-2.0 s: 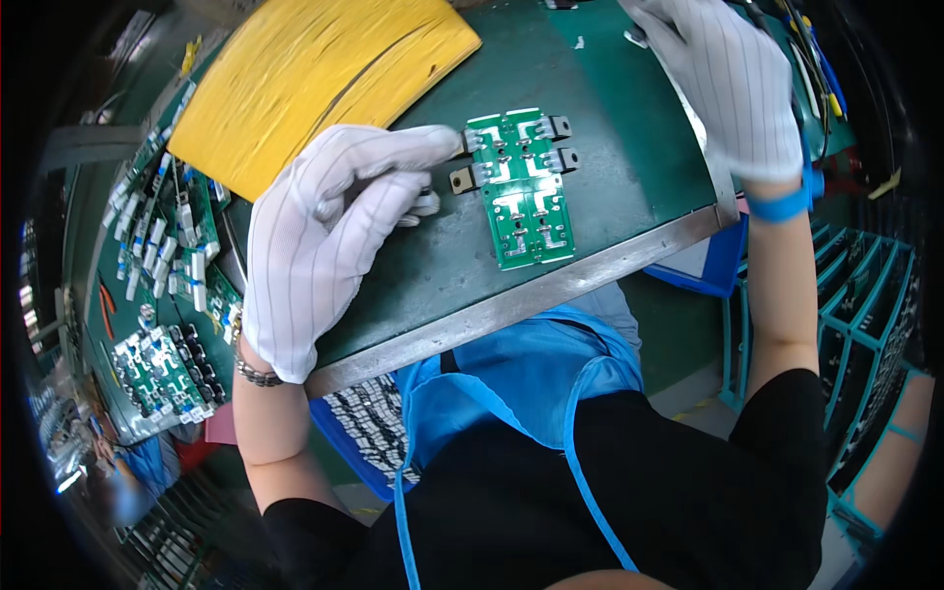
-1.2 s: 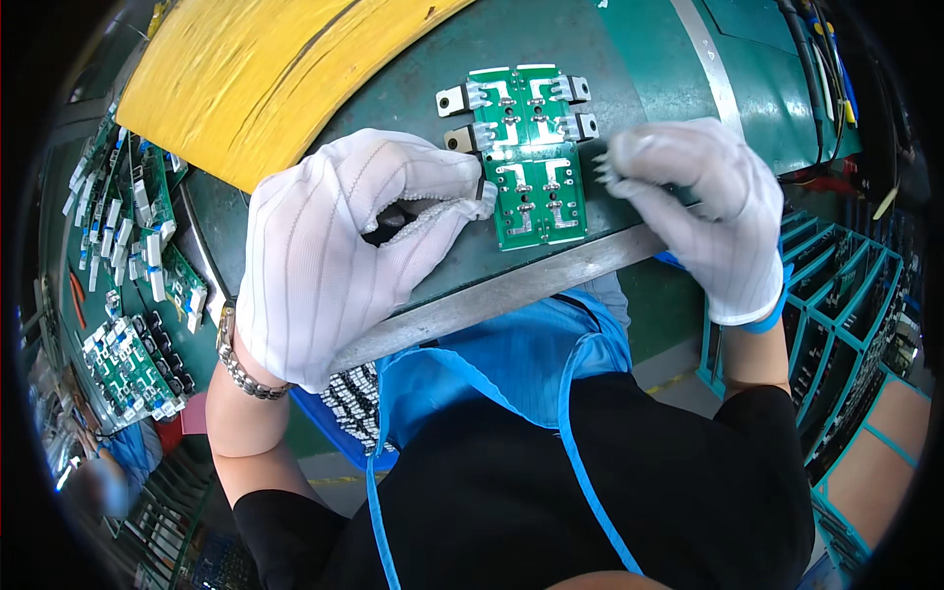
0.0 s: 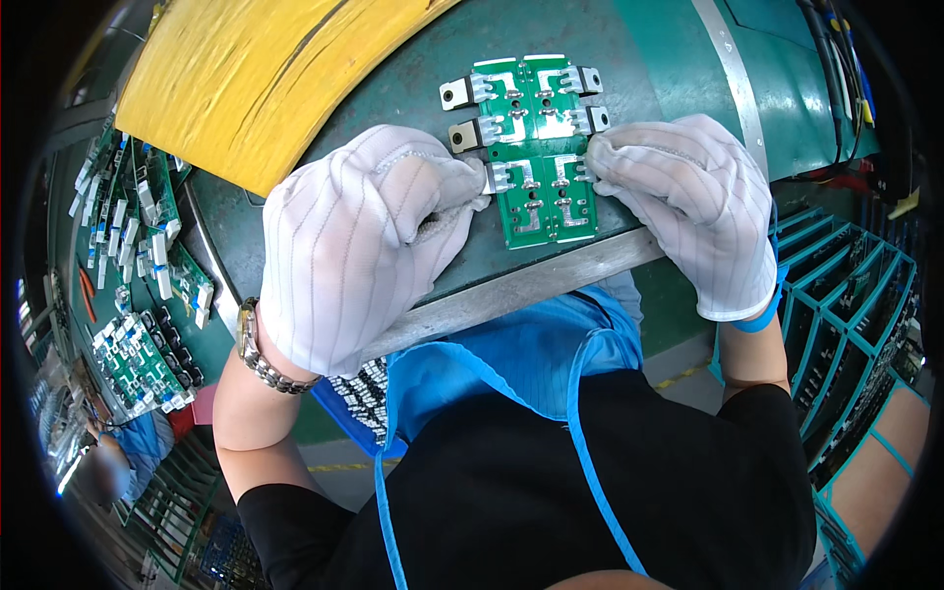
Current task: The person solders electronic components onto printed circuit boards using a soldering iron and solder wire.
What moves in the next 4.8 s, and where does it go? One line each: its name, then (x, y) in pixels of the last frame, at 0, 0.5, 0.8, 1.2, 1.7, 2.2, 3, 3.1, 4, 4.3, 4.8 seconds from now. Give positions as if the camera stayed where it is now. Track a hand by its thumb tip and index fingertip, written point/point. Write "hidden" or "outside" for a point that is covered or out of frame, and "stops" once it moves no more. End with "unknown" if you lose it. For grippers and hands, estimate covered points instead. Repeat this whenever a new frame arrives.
black transistor with metal tab: (491, 178) (470, 191) stops
black transistor with metal tab: hidden outside outside (616, 31) (486, 223) (495, 223) (479, 235) stops
left hand: (444, 206)/(456, 190) (455, 210)/(451, 174) (425, 147)/(415, 111) (472, 173)/(463, 86) (469, 243)/(459, 211) (467, 248)/(473, 212) (310, 355)/(285, 335) (336, 264)/(309, 251) (453, 431)/(546, 429) (368, 139)/(311, 197) (364, 133)/(345, 94)
right hand: (619, 187)/(615, 163) outside outside (648, 62)/(631, 27) (709, 85)/(684, 37) (683, 113)/(669, 73) (683, 112)/(671, 78) (686, 109)/(674, 75) (677, 115)/(660, 69) (763, 105)/(667, 132) (786, 132)/(702, 198)

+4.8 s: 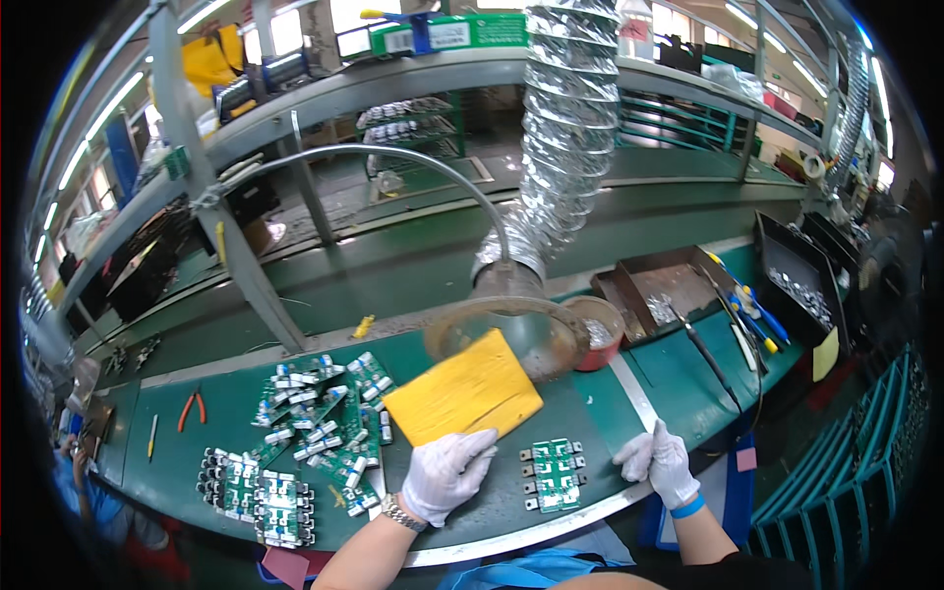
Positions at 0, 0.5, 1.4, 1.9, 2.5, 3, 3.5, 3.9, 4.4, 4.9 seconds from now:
left hand: (491, 454)/(492, 438) (480, 442)/(482, 428) (434, 482)/(438, 464) (413, 516)/(398, 501) (406, 525)/(397, 506) (417, 526)/(415, 506) (426, 524)/(428, 505) (443, 518)/(450, 500) stops
right hand: (667, 421)/(640, 476) (660, 422)/(637, 467) (814, 289)/(811, 281) (754, 278)/(771, 275) (786, 297)/(797, 301) (767, 272)/(769, 257) (790, 278)/(791, 270) (797, 298)/(796, 295) (806, 282)/(808, 290) (787, 282)/(785, 278)

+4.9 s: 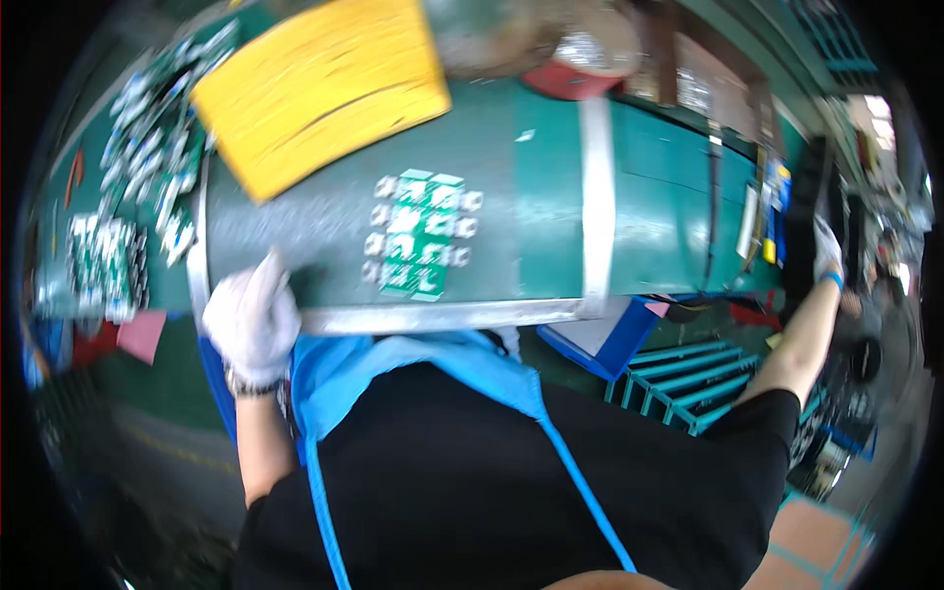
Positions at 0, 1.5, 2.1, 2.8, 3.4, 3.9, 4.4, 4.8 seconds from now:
black transistor with metal tab: hidden hidden hidden (545, 203) (483, 268) (439, 286) (438, 279) (448, 291)
left hand: (271, 278)/(278, 248) (300, 290)/(309, 270) (304, 292)/(312, 272) (304, 292)/(312, 270) (302, 293)/(312, 275) (300, 288)/(305, 274) (304, 288)/(310, 271) (240, 176)/(194, 139)
right hand: (815, 222)/(814, 215) (549, 200)/(556, 126) (576, 192)/(595, 158) (560, 230)/(571, 194) (521, 273)/(517, 249) (473, 304)/(464, 280) (472, 299)/(460, 272) (534, 279)/(530, 257)

